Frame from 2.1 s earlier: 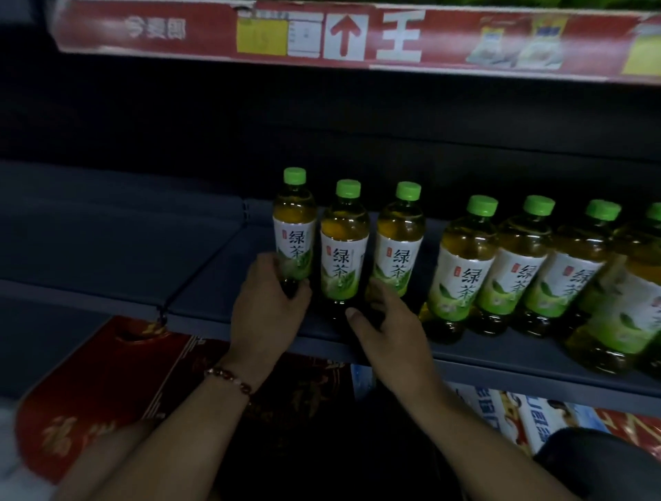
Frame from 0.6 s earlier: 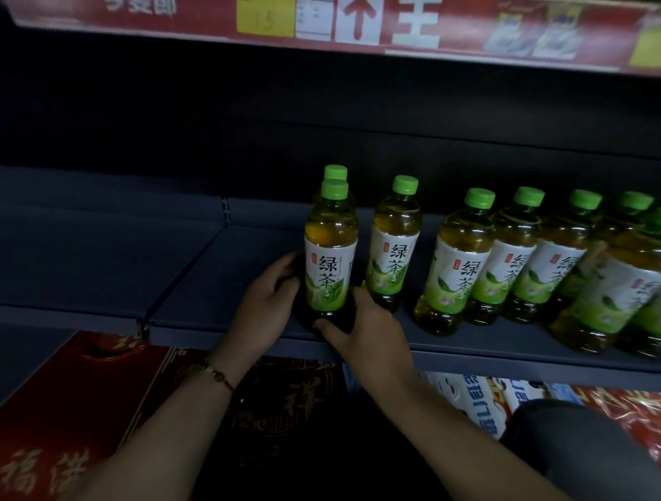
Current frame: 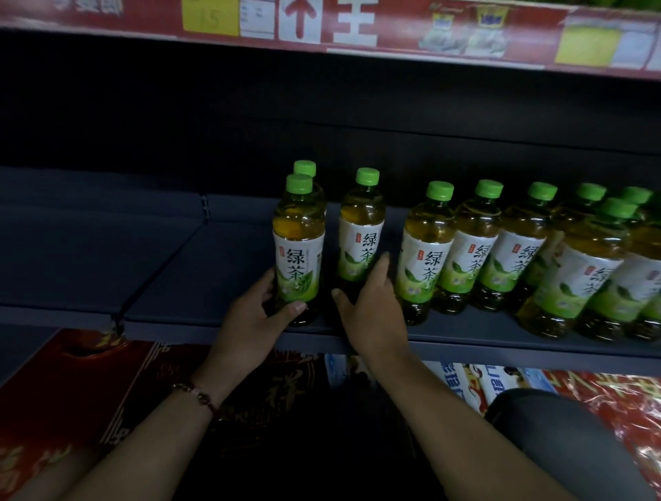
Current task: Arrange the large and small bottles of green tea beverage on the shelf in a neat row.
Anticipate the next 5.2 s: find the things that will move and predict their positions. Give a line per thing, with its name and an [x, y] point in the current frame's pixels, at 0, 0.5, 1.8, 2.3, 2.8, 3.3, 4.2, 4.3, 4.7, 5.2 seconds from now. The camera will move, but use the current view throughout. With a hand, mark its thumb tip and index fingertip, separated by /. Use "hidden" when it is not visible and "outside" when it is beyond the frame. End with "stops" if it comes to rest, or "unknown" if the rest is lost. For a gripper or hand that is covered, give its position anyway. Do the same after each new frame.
green tea bottle: [360, 232] [349, 230] [350, 207] stops
green tea bottle: [426, 253] [426, 253] [364, 254] [353, 249] stops
green tea bottle: [468, 248] [468, 248] [468, 248] [468, 248] [468, 248] [458, 245] [392, 234] [394, 234] [391, 209] [391, 209]
left hand: [303, 300]/[294, 261] [310, 306]/[301, 264] [309, 301]/[298, 260] [312, 301]/[301, 259] [309, 301]/[267, 241] [350, 299]/[331, 239] [348, 309]/[336, 252] [349, 311]/[339, 257] [356, 313]/[345, 258] [353, 310]/[351, 255]
right hand: [337, 287]/[386, 249] [323, 282]/[359, 267] [339, 313]/[366, 285] [328, 307]/[357, 278] [414, 282]/[444, 268] [431, 290]/[457, 284] [371, 283]/[396, 268] [378, 284]/[405, 263] [469, 290]/[516, 272] [477, 287]/[513, 279]

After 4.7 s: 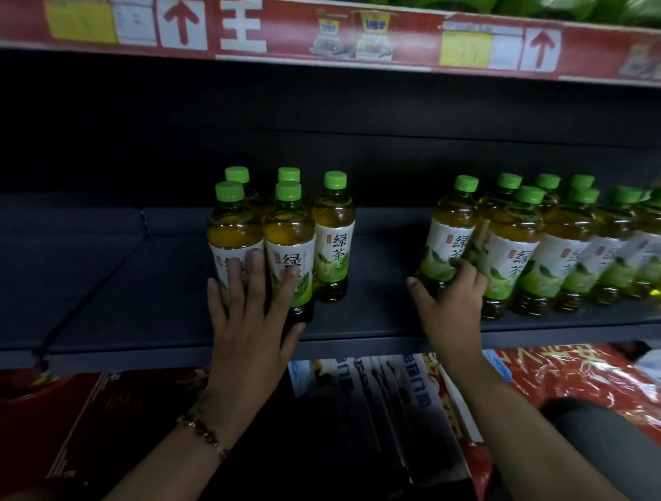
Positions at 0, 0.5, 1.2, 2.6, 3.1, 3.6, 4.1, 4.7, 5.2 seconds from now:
green tea bottle: [450, 236] [443, 236] [412, 237] [343, 255] stops
green tea bottle: [509, 253] [509, 253] [509, 253] [509, 253] [509, 253] [433, 244] [380, 233] [378, 208] [378, 208]
green tea bottle: [490, 222] [490, 222] [490, 222] [490, 222] [490, 222] [490, 222] [490, 222] [492, 230] [478, 232]
left hand: [299, 317]/[283, 263] [300, 314]/[289, 259] [300, 313]/[286, 261] [308, 320]/[289, 266] [354, 319]/[354, 268] [345, 315]/[347, 264] [344, 314]/[346, 267] [362, 313]/[384, 271] [351, 308]/[365, 266]
right hand: [410, 282]/[450, 261] [419, 278]/[452, 267] [392, 285]/[408, 275] [333, 311]/[341, 277] [482, 295]/[527, 282] [405, 300]/[434, 280] [360, 288]/[384, 267] [457, 273]/[498, 260] [449, 276]/[480, 272]

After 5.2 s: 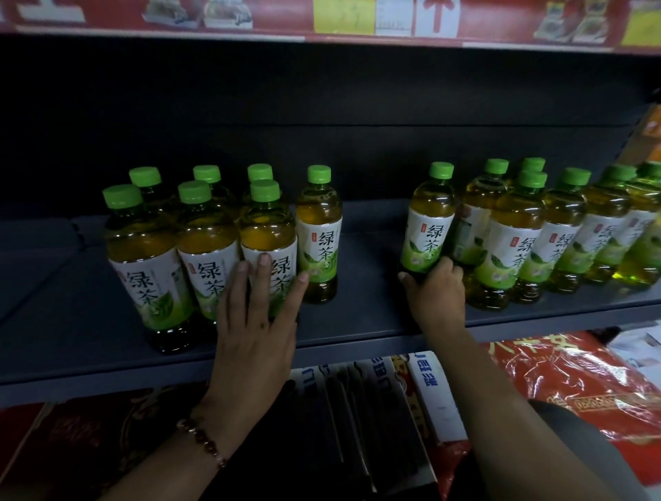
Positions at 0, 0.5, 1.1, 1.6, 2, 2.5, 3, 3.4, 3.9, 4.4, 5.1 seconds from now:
green tea bottle: [429, 224] [403, 239] [354, 255] [325, 251] stops
green tea bottle: [510, 241] [510, 241] [510, 241] [510, 241] [510, 241] [512, 238] [481, 241] [417, 232] [360, 222] stops
left hand: [287, 316]/[295, 270] [292, 324]/[292, 273] [282, 330]/[294, 276] [282, 331]/[290, 274] [293, 324]/[299, 274] [338, 335]/[346, 277] [330, 334]/[337, 279] [329, 340]/[333, 286] [331, 340]/[335, 288] [330, 346]/[333, 291] [335, 347]/[331, 290]
right hand: [401, 273]/[434, 267] [378, 296]/[411, 279] [333, 319]/[361, 289] [305, 319]/[335, 286] [307, 320]/[336, 281] [479, 288]/[518, 265] [450, 293]/[483, 275] [393, 286]/[417, 262] [345, 277]/[363, 248] [393, 286]/[408, 261] [456, 264]/[476, 244]

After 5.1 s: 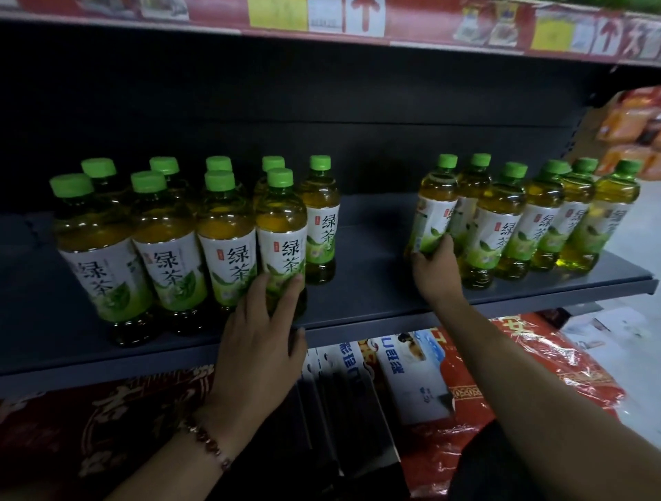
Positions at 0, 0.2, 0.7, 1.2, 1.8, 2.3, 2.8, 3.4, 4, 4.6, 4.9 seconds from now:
green tea bottle: [433, 210] [434, 208] [421, 211] [395, 229] [336, 236] stops
green tea bottle: [495, 225] [495, 225] [495, 225] [495, 225] [495, 225] [495, 225] [495, 225] [440, 219] [359, 214] [315, 189] [315, 189]
green tea bottle: [467, 205] [467, 205] [467, 205] [467, 205] [467, 205] [467, 205] [467, 205] [467, 205] [467, 205] [467, 205] [485, 203]
left hand: [296, 333]/[291, 279] [298, 333]/[294, 276] [303, 335]/[296, 276] [297, 326]/[293, 271] [303, 330]/[289, 268] [310, 321]/[302, 267] [356, 333]/[364, 278] [343, 334]/[345, 276] [339, 332]/[344, 277] [343, 325]/[345, 275] [347, 325]/[348, 274]
right hand: [414, 254]/[432, 235] [418, 247]/[446, 238] [400, 246]/[426, 240] [376, 270]/[391, 254] [327, 287]/[330, 262] [326, 285]/[335, 254] [476, 262]/[511, 244] [411, 269]/[428, 252] [350, 266]/[364, 243] [427, 260]/[438, 251] [451, 251]/[475, 240]

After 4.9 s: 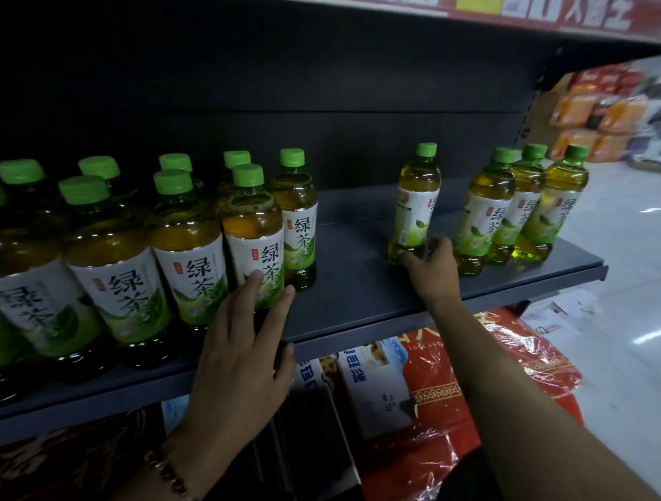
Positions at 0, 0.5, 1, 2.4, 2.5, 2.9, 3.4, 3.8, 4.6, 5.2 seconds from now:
green tea bottle: [416, 204] [411, 204] [396, 219] [310, 235] stops
green tea bottle: [485, 212] [485, 212] [485, 212] [485, 212] [485, 212] [485, 212] [481, 211] [441, 208] [350, 209] [350, 198]
left hand: [283, 347]/[279, 288] [280, 342]/[278, 289] [279, 349]/[277, 292] [282, 351]/[279, 292] [286, 352]/[282, 292] [323, 337]/[325, 299] [326, 343]/[330, 293] [332, 334]/[331, 292] [326, 340]/[331, 297] [334, 328]/[335, 289]
right hand: [401, 250]/[426, 237] [385, 248]/[417, 237] [373, 269]/[400, 251] [296, 301]/[314, 268] [295, 300]/[313, 268] [407, 263]/[428, 247] [451, 250]/[478, 239] [416, 252]/[439, 238] [329, 264]/[347, 236] [489, 238]/[525, 235]

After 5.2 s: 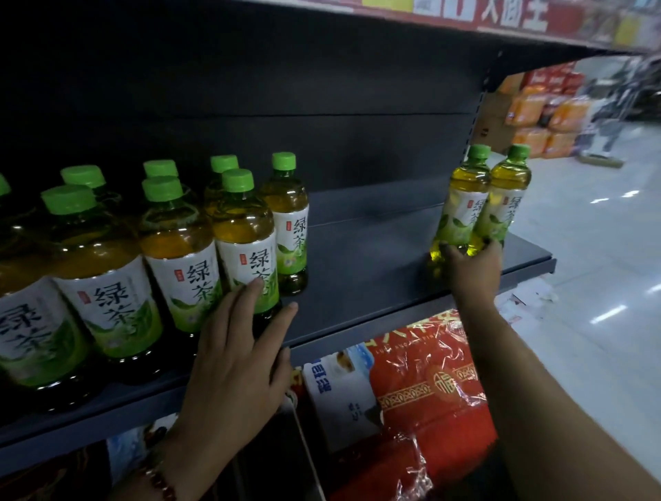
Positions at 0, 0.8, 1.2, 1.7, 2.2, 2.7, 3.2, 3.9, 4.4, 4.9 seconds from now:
green tea bottle: [463, 206] [439, 211] [396, 226] [337, 240] [302, 242] stops
green tea bottle: [502, 200] [502, 200] [502, 200] [502, 200] [502, 200] [502, 200] [499, 204] [445, 213] [365, 228] [351, 236]
left hand: [280, 347]/[282, 304] [277, 347]/[282, 303] [276, 357]/[280, 308] [274, 358]/[276, 309] [274, 360]/[278, 310] [311, 344]/[320, 295] [307, 333]/[317, 288] [314, 342]/[320, 293] [302, 348]/[311, 297] [295, 360]/[305, 303]
right hand: [441, 239]/[476, 234] [416, 251]/[443, 242] [376, 274]/[403, 258] [324, 297]/[349, 272] [296, 307]/[316, 273] [362, 272]/[379, 240] [476, 240]/[505, 229] [424, 254]/[447, 250] [349, 285]/[375, 270] [334, 299]/[361, 279]

